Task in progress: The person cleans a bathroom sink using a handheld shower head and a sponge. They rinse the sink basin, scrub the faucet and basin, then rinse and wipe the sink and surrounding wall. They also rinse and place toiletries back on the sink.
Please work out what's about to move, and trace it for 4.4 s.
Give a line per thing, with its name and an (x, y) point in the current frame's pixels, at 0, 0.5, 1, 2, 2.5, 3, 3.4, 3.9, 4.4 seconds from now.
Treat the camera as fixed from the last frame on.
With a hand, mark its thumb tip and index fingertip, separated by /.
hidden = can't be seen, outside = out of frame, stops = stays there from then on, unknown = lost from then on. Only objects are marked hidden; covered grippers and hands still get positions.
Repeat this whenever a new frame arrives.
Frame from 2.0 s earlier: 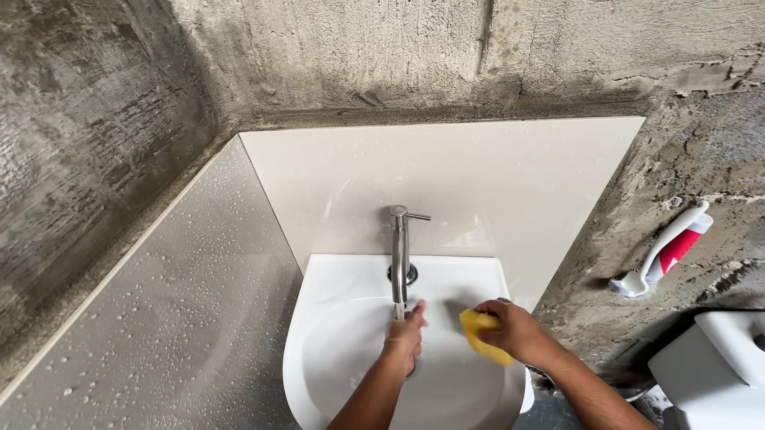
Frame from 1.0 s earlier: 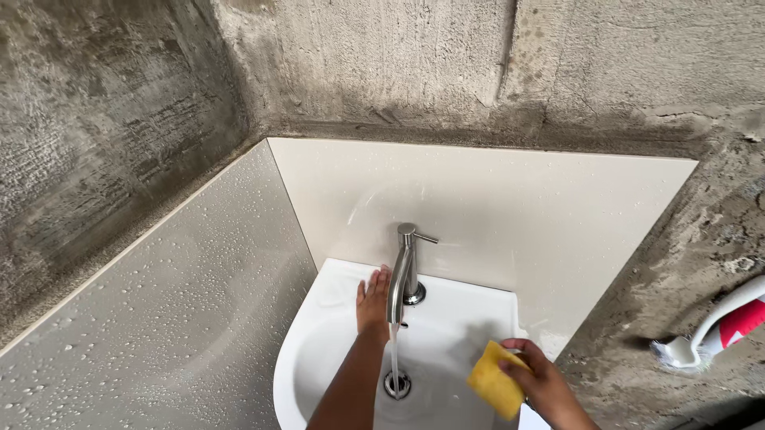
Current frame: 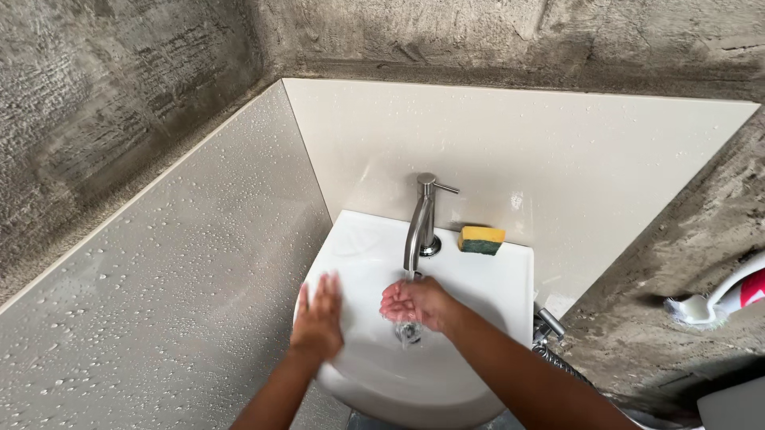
yellow and green sponge: (480, 239) (480, 239) (480, 239) (547, 254) outside outside outside stops
handheld sprayer with coiled hose: (549, 325) (549, 325) (549, 325) (549, 325) (549, 325) (549, 325) (540, 324) (601, 376) (610, 399)
left hand: (333, 320)/(334, 280) (434, 328)/(446, 320) (399, 297)/(410, 285) (520, 265)/(522, 245) (734, 404)/(738, 353) (553, 348)/(525, 343) (539, 322)/(535, 334) (579, 370)/(577, 378) (542, 388)/(539, 396)
right hand: (402, 295)/(389, 295) (411, 286)/(409, 277) (418, 281)/(406, 288) (571, 287)/(563, 282) outside outside (705, 416)/(717, 400) (597, 414)/(587, 378) (593, 407)/(591, 420)

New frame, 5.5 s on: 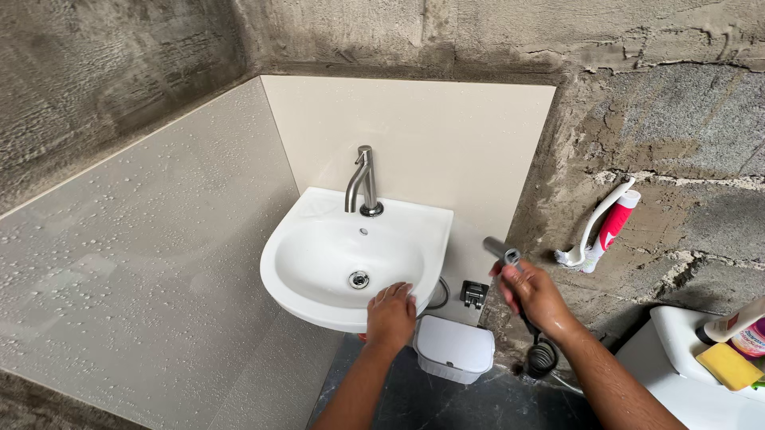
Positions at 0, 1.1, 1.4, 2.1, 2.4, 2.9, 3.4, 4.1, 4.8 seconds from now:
handheld sprayer with coiled hose: (504, 253) (424, 296) (382, 303) (456, 325) (478, 298) (433, 278) (432, 277) (441, 295) (377, 269)
left hand: (412, 299)/(409, 285) (345, 278)/(351, 266) (285, 286)/(286, 277) (350, 335)/(368, 314) (359, 334)/(383, 314) (371, 271)/(391, 264) (358, 273)/(372, 267) (369, 277)/(383, 272) (354, 236)/(352, 212)
right hand: (507, 267)/(495, 281) (431, 311)/(427, 325) (386, 319)/(385, 332) (465, 337)/(463, 346) (480, 310)/(479, 323) (436, 297)/(434, 302) (434, 296)/(439, 300) (453, 308)/(447, 316) (377, 277)/(393, 280)

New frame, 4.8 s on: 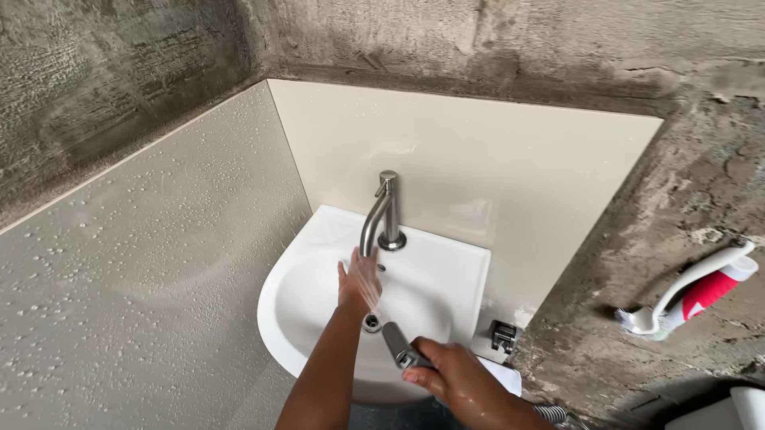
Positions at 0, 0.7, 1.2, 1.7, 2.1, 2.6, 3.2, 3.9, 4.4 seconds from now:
handheld sprayer with coiled hose: (400, 348) (368, 277) (361, 274) (359, 276) (359, 277) (356, 274) (366, 275) (370, 281) (430, 283)
left hand: (373, 276)/(372, 247) (369, 275)/(372, 225) (376, 249)/(381, 228) (377, 247)/(383, 228) (375, 247)/(382, 228) (382, 250)/(391, 231) (388, 250)/(402, 236) (417, 265)/(415, 253) (407, 261)/(401, 245)
right hand: (401, 375)/(421, 375) (360, 291)/(381, 301) (349, 285)/(372, 288) (347, 288)/(370, 294) (346, 290)/(371, 294) (343, 285)/(368, 293) (354, 287)/(378, 298) (358, 295)/(383, 308) (421, 295)/(424, 301)

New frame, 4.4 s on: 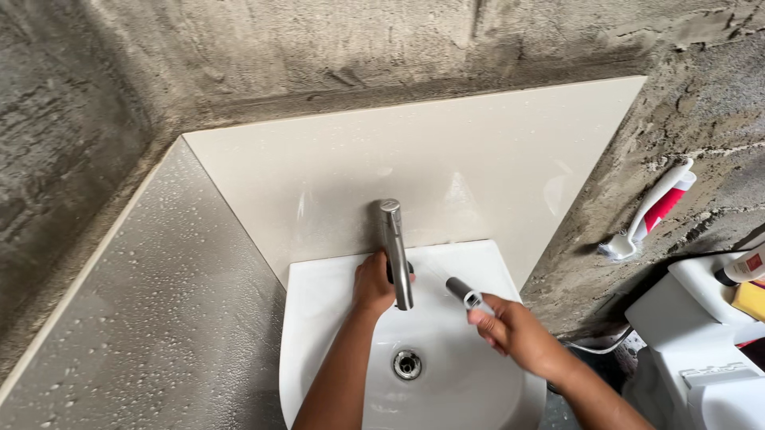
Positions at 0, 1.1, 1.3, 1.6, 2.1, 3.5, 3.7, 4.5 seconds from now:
handheld sprayer with coiled hose: (466, 295) (546, 390) (555, 389) (558, 387) (566, 397) (637, 289) (635, 284) (514, 296)
left hand: (413, 277)/(396, 262) (354, 334)/(318, 324) (404, 292)/(392, 299) (416, 298)/(385, 288) (420, 371)/(385, 361) (500, 290)/(475, 270) (506, 293)/(482, 266) (514, 291)/(491, 261)
right hand: (469, 313)/(465, 315) (545, 407)/(543, 394) (555, 408)/(549, 393) (558, 406)/(551, 390) (570, 401)/(571, 408) (624, 308)/(616, 315) (620, 305)/(595, 301) (515, 317)/(510, 306)

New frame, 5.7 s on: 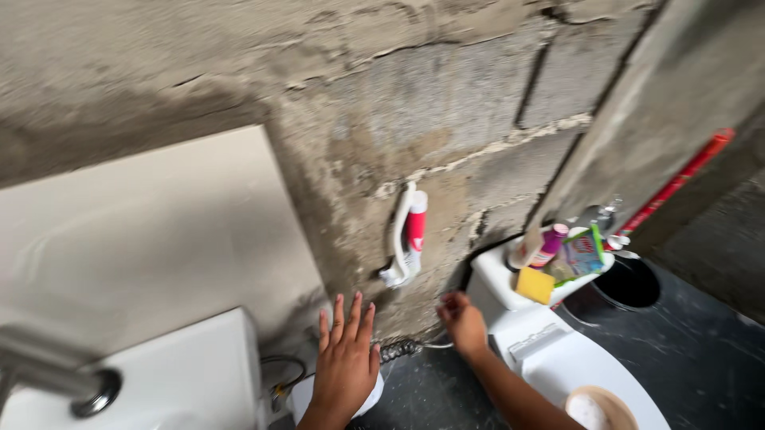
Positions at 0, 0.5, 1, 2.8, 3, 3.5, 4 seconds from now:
yellow and green sponge: (534, 285) (534, 285) (534, 285) (541, 281) (530, 278) (288, 321) outside
white tube with red label and black cap: (527, 247) (511, 250) (391, 292) outside outside outside outside
left hand: (377, 346)/(369, 305) (478, 318)/(471, 286) (404, 292)/(408, 285) (167, 427)/outside outside outside outside
right hand: (437, 306)/(445, 298) (523, 241)/(527, 237) (407, 236)/(400, 241) (538, 299)/(529, 292) (529, 295)/(522, 284) (314, 331)/(307, 318) outside

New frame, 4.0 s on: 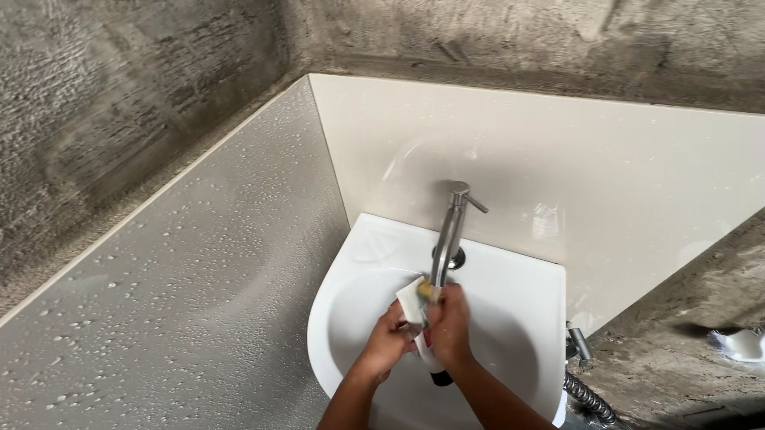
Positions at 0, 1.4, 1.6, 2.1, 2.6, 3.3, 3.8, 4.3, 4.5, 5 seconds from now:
yellow and green sponge: (427, 291) (404, 325) (433, 320) (415, 289) (423, 291) (438, 357) (445, 360) (452, 362) (450, 362) (466, 357)
white tube with red label and black cap: (421, 325) (399, 303) (410, 326) (427, 355) (413, 311) (417, 292) (417, 292) (434, 322) (432, 322) (450, 341)
left hand: (417, 325)/(416, 298) (391, 296)/(401, 295) (387, 298)/(395, 289) (403, 292)/(421, 297) (403, 279)/(419, 283) (427, 298)/(432, 285) (434, 310)/(413, 285) (460, 334)/(423, 314) (462, 334)/(422, 313) (454, 323)/(454, 314)
right hand: (437, 304)/(434, 290) (404, 340)/(418, 310) (430, 325)/(429, 320) (419, 304)/(417, 279) (426, 307)/(424, 304) (454, 331)/(434, 334) (439, 325)/(433, 345) (450, 321)/(436, 323) (449, 321)/(435, 322) (460, 317)/(447, 326)

